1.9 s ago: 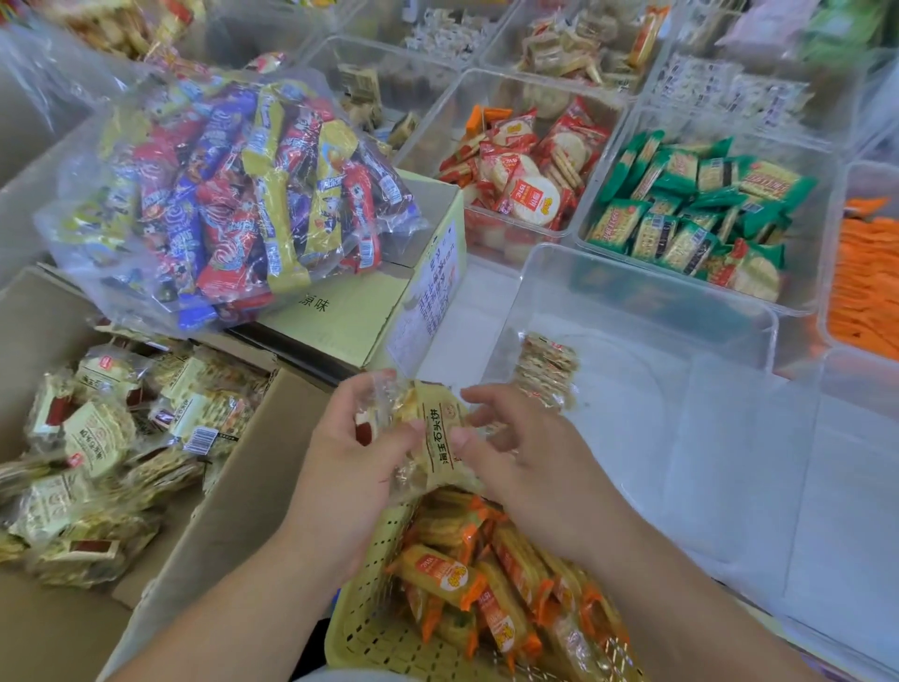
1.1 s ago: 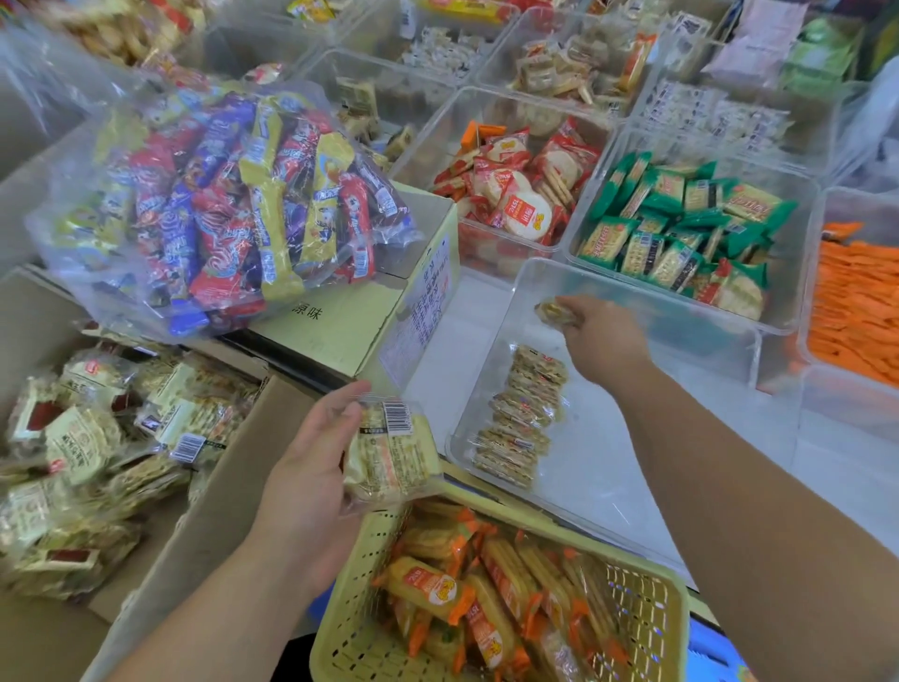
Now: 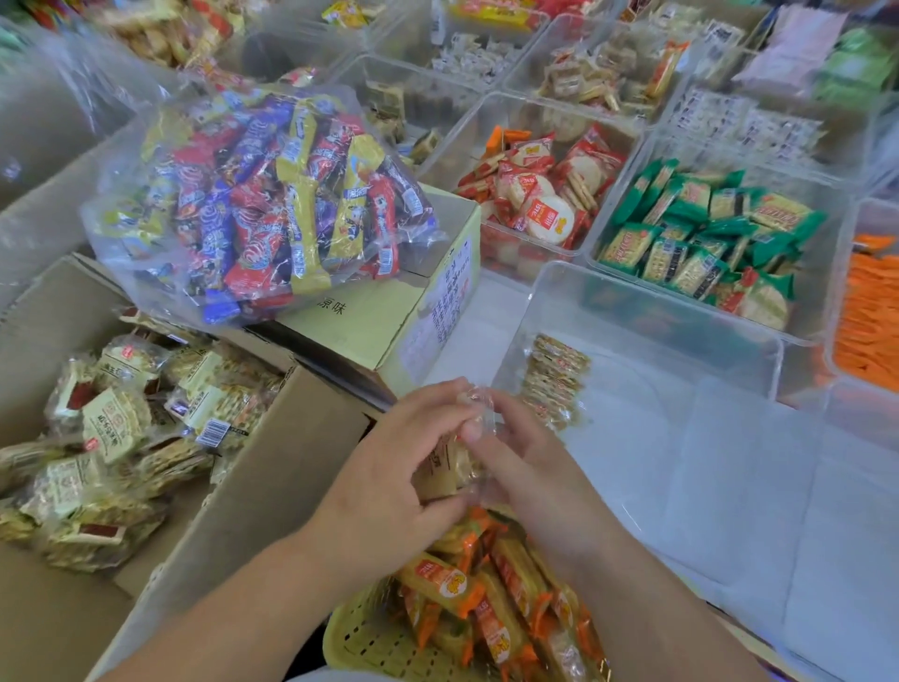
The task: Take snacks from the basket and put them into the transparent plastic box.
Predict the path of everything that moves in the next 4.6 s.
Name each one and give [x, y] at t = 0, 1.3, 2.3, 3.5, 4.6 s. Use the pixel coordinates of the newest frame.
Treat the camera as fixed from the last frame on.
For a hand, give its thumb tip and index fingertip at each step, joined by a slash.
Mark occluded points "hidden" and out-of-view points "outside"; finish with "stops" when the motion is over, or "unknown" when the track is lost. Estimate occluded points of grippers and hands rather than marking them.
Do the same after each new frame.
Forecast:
clear-wrapped cracker packet: [457, 450] [578, 322] [554, 339] hidden hidden
clear-wrapped cracker packet: hidden hidden hidden [86, 615] [73, 547]
left hand: [473, 493]/[484, 403] [507, 450]/[479, 375] [492, 469]/[477, 392] [78, 533]/[119, 497] outside
right hand: [459, 425]/[452, 393] [584, 327]/[586, 324] [544, 330]/[567, 316] [133, 563]/[181, 513] [111, 546]/[101, 529]

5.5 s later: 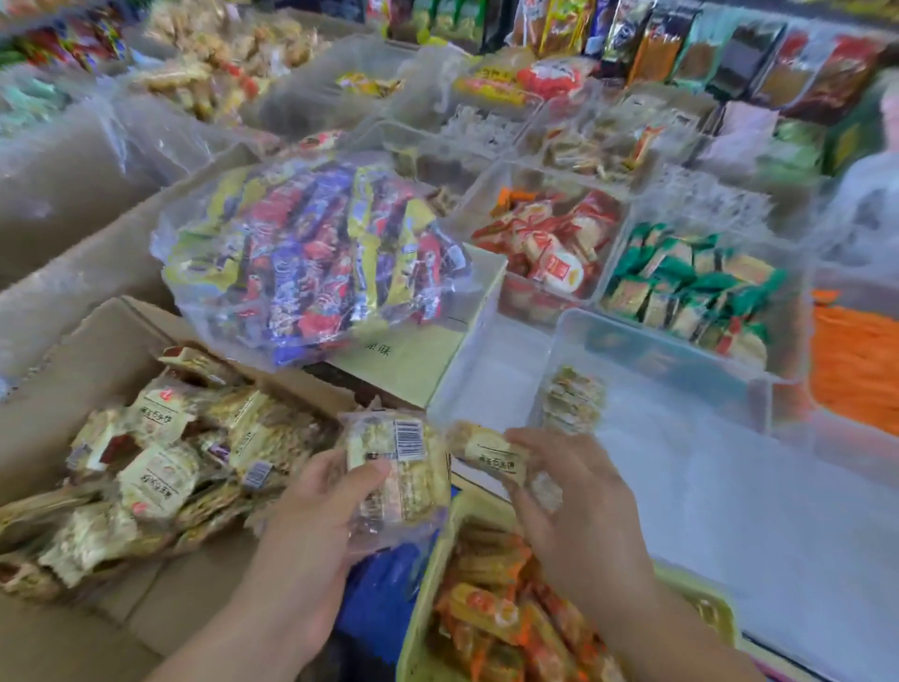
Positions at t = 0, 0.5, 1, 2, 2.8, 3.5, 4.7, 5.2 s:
clear-wrapped cracker packet: [490, 453] [654, 365] [578, 358] [593, 366] stops
clear-wrapped cracker packet: [396, 467] [518, 424] [526, 432] [532, 444] [550, 457] [568, 411] [586, 352] [585, 348]
clear-wrapped cracker packet: [393, 495] [517, 443] [526, 445] [527, 467] [515, 486] [559, 445] [539, 448] [564, 448]
left hand: [392, 468]/[381, 461] [531, 414]/[489, 403] [534, 419]/[507, 410] [525, 417]/[497, 400] [489, 416]/[519, 413] [544, 365]/[562, 394] [523, 413]/[523, 427] [545, 412]/[558, 428]
right hand: [516, 488]/[507, 436] [662, 381]/[666, 364] [589, 346]/[584, 365] [540, 516]/[531, 413] [582, 438]/[573, 431] [561, 472]/[569, 407] [603, 344]/[606, 350] [596, 334]/[603, 376]

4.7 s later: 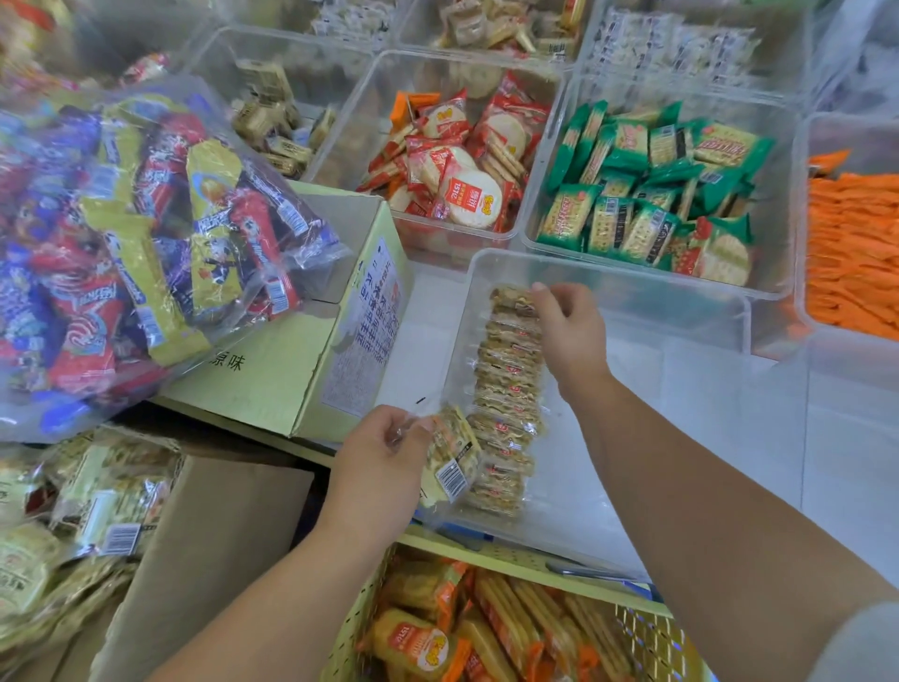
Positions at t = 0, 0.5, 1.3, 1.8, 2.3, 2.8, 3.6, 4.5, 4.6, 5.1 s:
clear-wrapped cracker packet: [448, 456] [477, 452] [476, 443] [492, 438] [505, 512] [578, 474] [543, 500] hidden hidden hidden
clear-wrapped cracker packet: hidden hidden hidden hidden hidden hidden hidden outside outside [38, 577]
left hand: [422, 414]/[426, 431] [453, 406]/[466, 427] [451, 401]/[460, 423] [478, 501]/[499, 478] [475, 575]/[474, 498] [560, 618]/[568, 538] [502, 536]/[433, 428] [1, 681]/outside outside [29, 590]/[4, 561]
right hand: [531, 290]/[543, 292] [520, 279]/[541, 327] [554, 291]/[542, 303] [581, 420]/[524, 434] [560, 557]/[556, 488] [610, 495]/[587, 476] [552, 512]/[553, 495] outside/[53, 647] outside/[17, 664] outside/[94, 631]

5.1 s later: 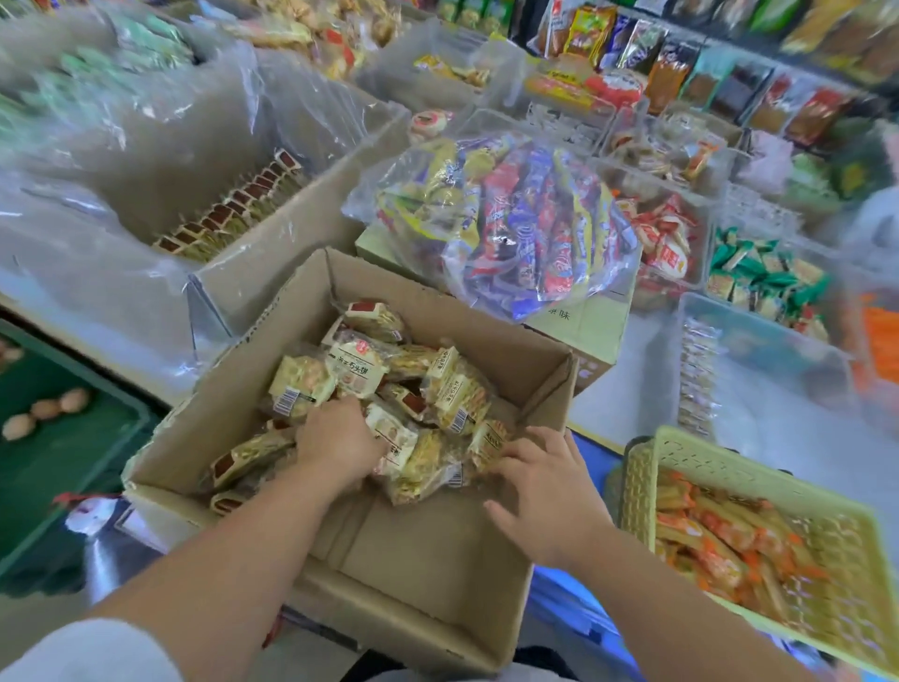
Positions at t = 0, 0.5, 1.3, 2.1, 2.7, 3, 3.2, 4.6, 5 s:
clear-wrapped cracker packet: [389, 436] [440, 466] [446, 512] [567, 452] [774, 417] [834, 388] [809, 410] [762, 449] [776, 456]
clear-wrapped cracker packet: [423, 468] [424, 491] [425, 525] [597, 490] [749, 467] [761, 438] [739, 436] [754, 448] [796, 448]
clear-wrapped cracker packet: hidden hidden hidden hidden [856, 482] [846, 453] [818, 448] [845, 457] outside
left hand: [388, 442]/[358, 420] [439, 460]/[411, 443] [451, 520]/[424, 473] [584, 449]/[555, 428] [690, 406]/[697, 412] [721, 424]/[708, 415] [707, 424]/[687, 416] [731, 439]/[697, 425] [801, 439]/[757, 428]
right hand: [481, 498]/[485, 465] [483, 496]/[492, 478] [486, 494]/[492, 475] [612, 493]/[598, 433] [831, 444]/[809, 412] outside/[872, 413] [849, 408]/[850, 423] [790, 432]/[743, 419] [783, 495]/[763, 419]

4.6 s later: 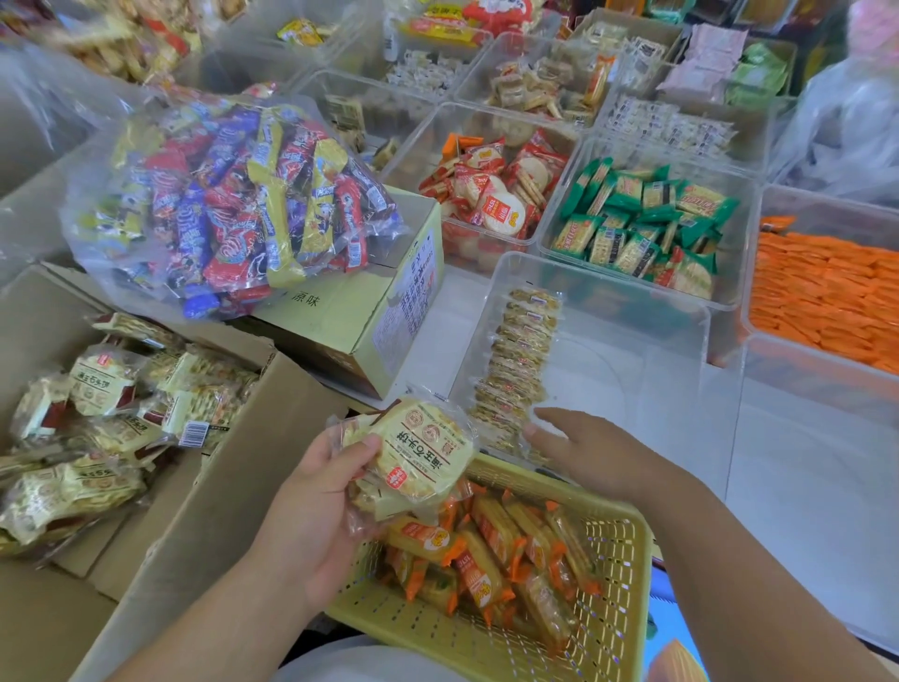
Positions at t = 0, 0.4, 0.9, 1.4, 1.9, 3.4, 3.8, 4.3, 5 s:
clear-wrapped cracker packet: [545, 436] [562, 444] [562, 444] [562, 444] [562, 444] [562, 444] [562, 444] hidden hidden
clear-wrapped cracker packet: [420, 450] [434, 451] [590, 387] [550, 429] hidden hidden [505, 430] hidden hidden
clear-wrapped cracker packet: [377, 475] [402, 473] [426, 459] [428, 451] [443, 410] [562, 405] [496, 416] hidden hidden
left hand: [377, 442]/[383, 422] [425, 442]/[411, 427] [399, 441]/[409, 426] [392, 436]/[405, 413] [422, 415]/[431, 382] [466, 470]/[448, 389] [195, 499]/[186, 446] [16, 502]/[14, 446] [20, 525]/[98, 459]
right hand: [525, 420]/[530, 401] [407, 513]/[427, 413] [606, 403]/[595, 379] [542, 431]/[550, 411] [516, 408]/[506, 380] [543, 404]/[556, 383] [286, 434]/[305, 400] [88, 522]/[159, 497] [107, 516]/[161, 500]

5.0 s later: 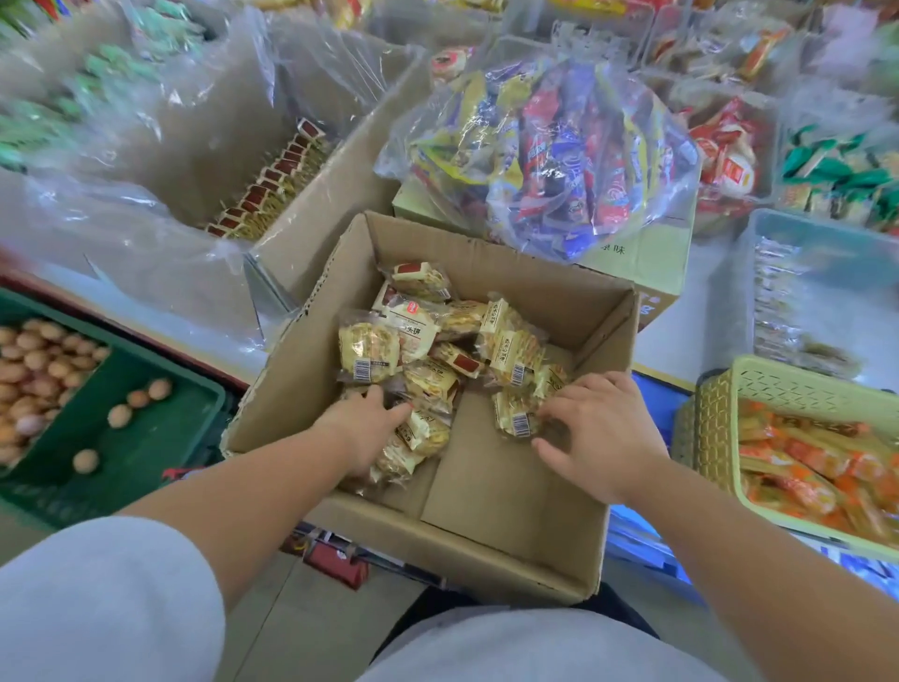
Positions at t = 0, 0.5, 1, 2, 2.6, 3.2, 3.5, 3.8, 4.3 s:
bunch of clear-wrapped cracker packets: [358, 457] [356, 447] [324, 375] [260, 444] [347, 423] [679, 392] [836, 370] [855, 336] outside
clear-wrapped cracker packet: hidden hidden [396, 452] [390, 465] [502, 383] [811, 379] outside outside outside
left hand: [360, 462]/[405, 404] [390, 437]/[407, 414] [310, 382]/[311, 338] [241, 471]/[230, 431] [343, 436]/[319, 407] [727, 409]/[639, 338] outside/[809, 338] outside/[821, 302] outside/[871, 253]
right hand: [533, 438]/[546, 428] [509, 444]/[520, 412] [418, 435]/[429, 414] [387, 480]/[405, 429] [506, 379]/[478, 352] [810, 378]/[714, 358] outside/[847, 325] outside/[892, 319] outside

